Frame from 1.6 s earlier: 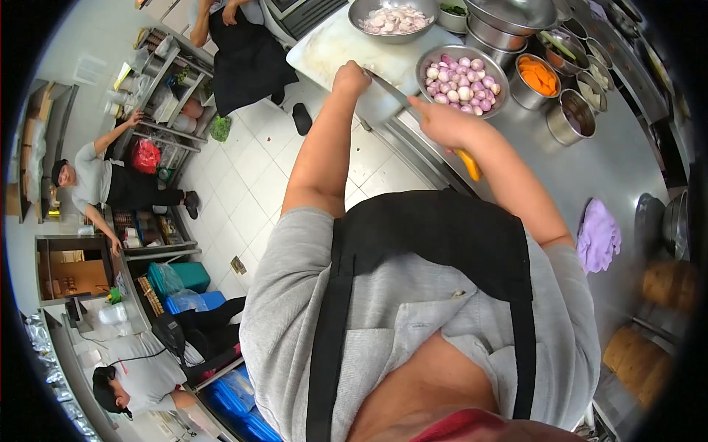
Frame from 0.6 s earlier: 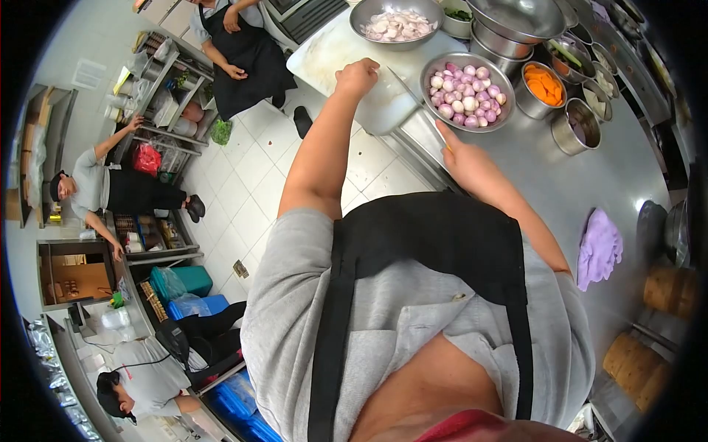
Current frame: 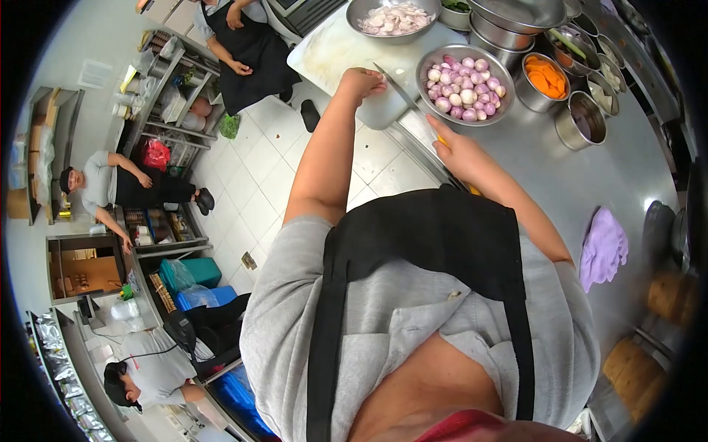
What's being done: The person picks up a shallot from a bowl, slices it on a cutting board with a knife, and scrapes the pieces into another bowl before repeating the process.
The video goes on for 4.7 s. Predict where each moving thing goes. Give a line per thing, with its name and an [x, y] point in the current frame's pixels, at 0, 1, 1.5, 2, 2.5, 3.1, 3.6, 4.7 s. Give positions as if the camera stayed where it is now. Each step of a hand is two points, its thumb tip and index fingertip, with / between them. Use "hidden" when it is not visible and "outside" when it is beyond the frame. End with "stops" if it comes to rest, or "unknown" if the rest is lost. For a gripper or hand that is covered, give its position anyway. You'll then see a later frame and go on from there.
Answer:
chef's knife with orange handle: [427, 122] [435, 129] [433, 136] [431, 134] [430, 134] [428, 133] [434, 135] [427, 133]
left hand: [382, 75]/[381, 76] [390, 78]/[379, 79] [382, 79]/[375, 77] [385, 82]/[368, 81] [384, 83]/[368, 84] [383, 83]/[366, 88] [383, 84]/[366, 89] [381, 86]/[361, 78]
right hand: [439, 142]/[432, 113] [450, 139]/[443, 122] [450, 146]/[441, 127] [448, 143]/[440, 123] [446, 143]/[437, 123] [442, 139]/[431, 120] [449, 145]/[441, 124] [438, 138]/[430, 119]

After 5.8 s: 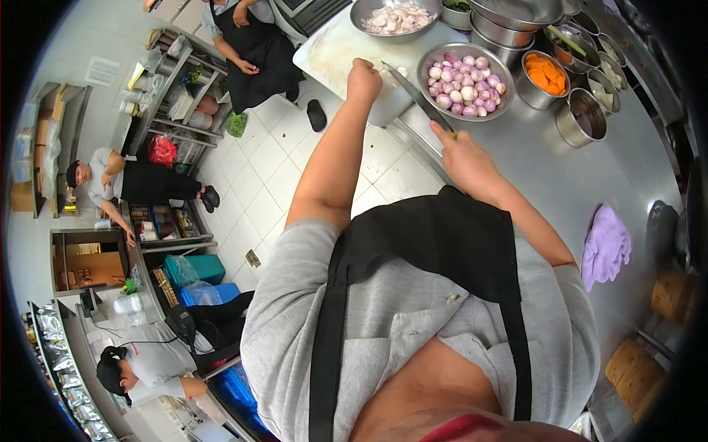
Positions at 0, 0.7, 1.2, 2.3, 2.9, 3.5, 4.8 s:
chef's knife with orange handle: [433, 115] [450, 156] [422, 142] [430, 139] [420, 141] [413, 140] [415, 133]
peeled shallot half: hidden hidden [363, 72] [364, 92] stops
left hand: [378, 68]/[378, 63] [363, 53]/[367, 42] [364, 71]/[361, 66] [371, 89]/[358, 90] [371, 93]/[354, 95] stops
right hand: [450, 150]/[437, 122] [462, 181]/[453, 148] [439, 161]/[429, 136] [449, 150]/[439, 130] [437, 149]/[428, 131] [427, 147]/[417, 130] [431, 141]/[422, 124]

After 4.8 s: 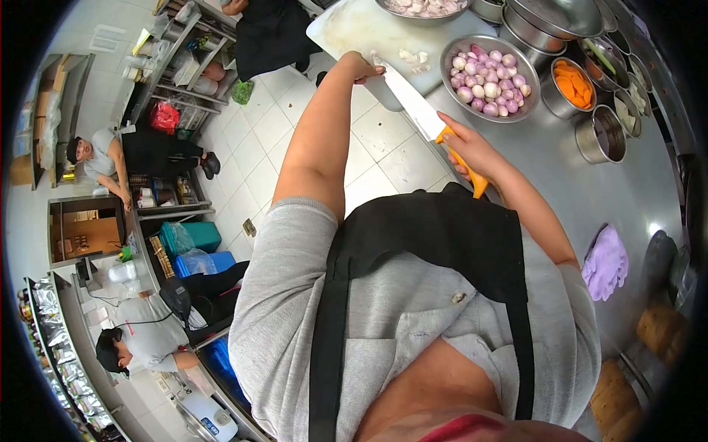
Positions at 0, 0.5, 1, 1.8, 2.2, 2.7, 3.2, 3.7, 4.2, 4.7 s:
chef's knife with orange handle: [431, 125] [444, 142] [441, 132] [441, 130] [440, 128] [439, 122] [448, 127] [450, 129] [438, 127] [437, 127]
right hand: [448, 136]/[440, 116] [463, 152]/[453, 130] [461, 144]/[452, 124] [458, 140]/[450, 120] [459, 141]/[452, 121] [455, 132]/[446, 112] [465, 137]/[453, 113] [467, 140]/[461, 117] [454, 136]/[447, 117] [453, 138]/[444, 118]

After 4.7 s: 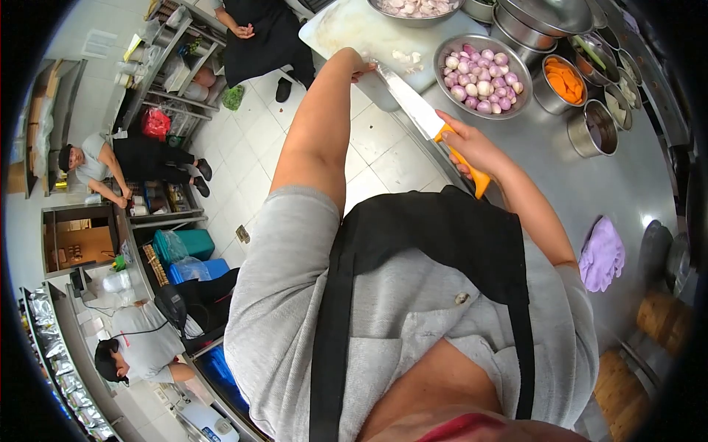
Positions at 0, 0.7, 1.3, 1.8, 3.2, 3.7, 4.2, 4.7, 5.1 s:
chef's knife with orange handle: [433, 125] [449, 114] [471, 138] [431, 96] [405, 53] [495, 77] [528, 100] [517, 100] [449, 104]
small pile of shallot slices: [407, 60] [407, 60] [407, 60] [407, 60] outside hidden hidden hidden hidden
peeled shallot: hidden hidden hidden hidden hidden hidden hidden [466, 51] [368, 48]
left hand: [383, 63]/[359, 71] [365, 55]/[366, 52] [398, 75]/[379, 43] [383, 49]/[355, 38] outside outside [469, 4]/[466, 1] [473, 56]/[470, 51] [383, 58]/[380, 52]
right hand: [448, 135]/[439, 116] [473, 146]/[461, 111] [494, 171]/[479, 140] [441, 147]/[441, 114] [416, 83]/[416, 51] [512, 129]/[516, 90] [537, 163]/[546, 126] [522, 157]/[534, 123] [460, 138]/[463, 119]

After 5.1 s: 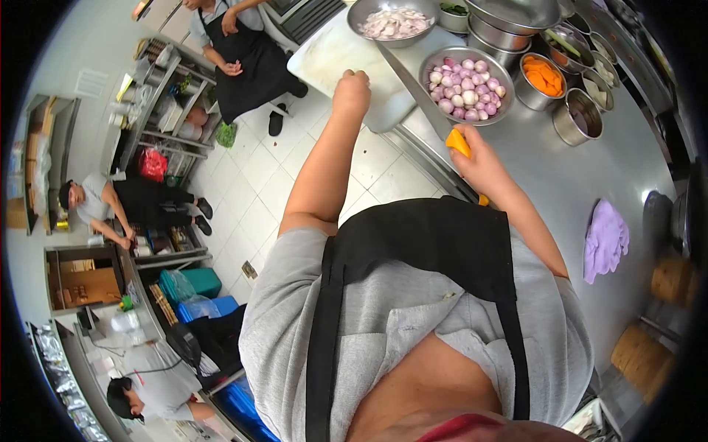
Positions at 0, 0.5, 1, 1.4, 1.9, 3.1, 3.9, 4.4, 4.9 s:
chef's knife with orange handle: [438, 117] [419, 129] [413, 128] [412, 134] [411, 131] [417, 137] [419, 138] [421, 139] [428, 126]
peeled shallot: [355, 73] [372, 88] [374, 92] [374, 94] [372, 94] [373, 95] [371, 93] [371, 95] hidden
left hand: [371, 81]/[367, 76] [374, 90]/[370, 87] [371, 87]/[369, 89] [373, 88]/[369, 89] [371, 92]/[368, 92] [369, 91]/[366, 91] [370, 90]/[368, 91] [374, 90]/[368, 90] [406, 58]/[406, 57]
right hand: [453, 148]/[453, 129] [436, 151]/[426, 122] [432, 149]/[416, 117] [433, 151]/[416, 120] [434, 150]/[417, 119] [437, 153]/[420, 122] [443, 159]/[425, 124] [441, 158]/[423, 126] [447, 152]/[433, 119]

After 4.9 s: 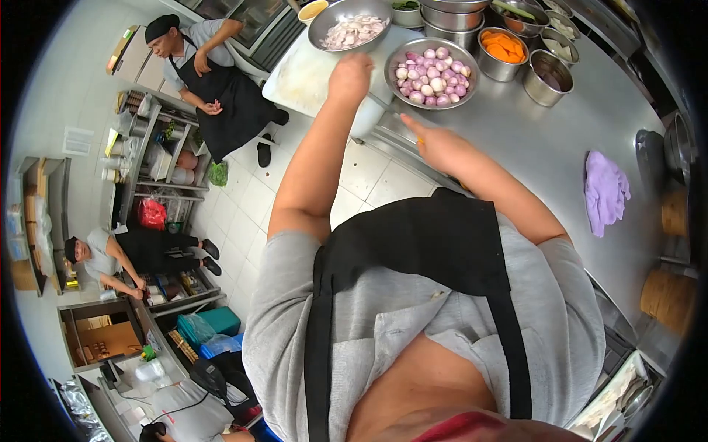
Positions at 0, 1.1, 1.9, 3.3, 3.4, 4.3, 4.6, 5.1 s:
chef's knife with orange handle: [403, 119] [392, 121] [392, 114] [373, 120] [372, 119] [373, 125] stops
peeled shallot: hidden [413, 70] [303, 88] [334, 101] stops
left hand: [368, 61]/[368, 60] [404, 71]/[402, 68] [306, 89]/[303, 85] [332, 100]/[327, 100] stops
right hand: [426, 140]/[406, 112] [425, 143]/[398, 110] [407, 131]/[392, 102] [397, 136]/[372, 113] [397, 134]/[372, 112] [399, 143]/[374, 119] stops

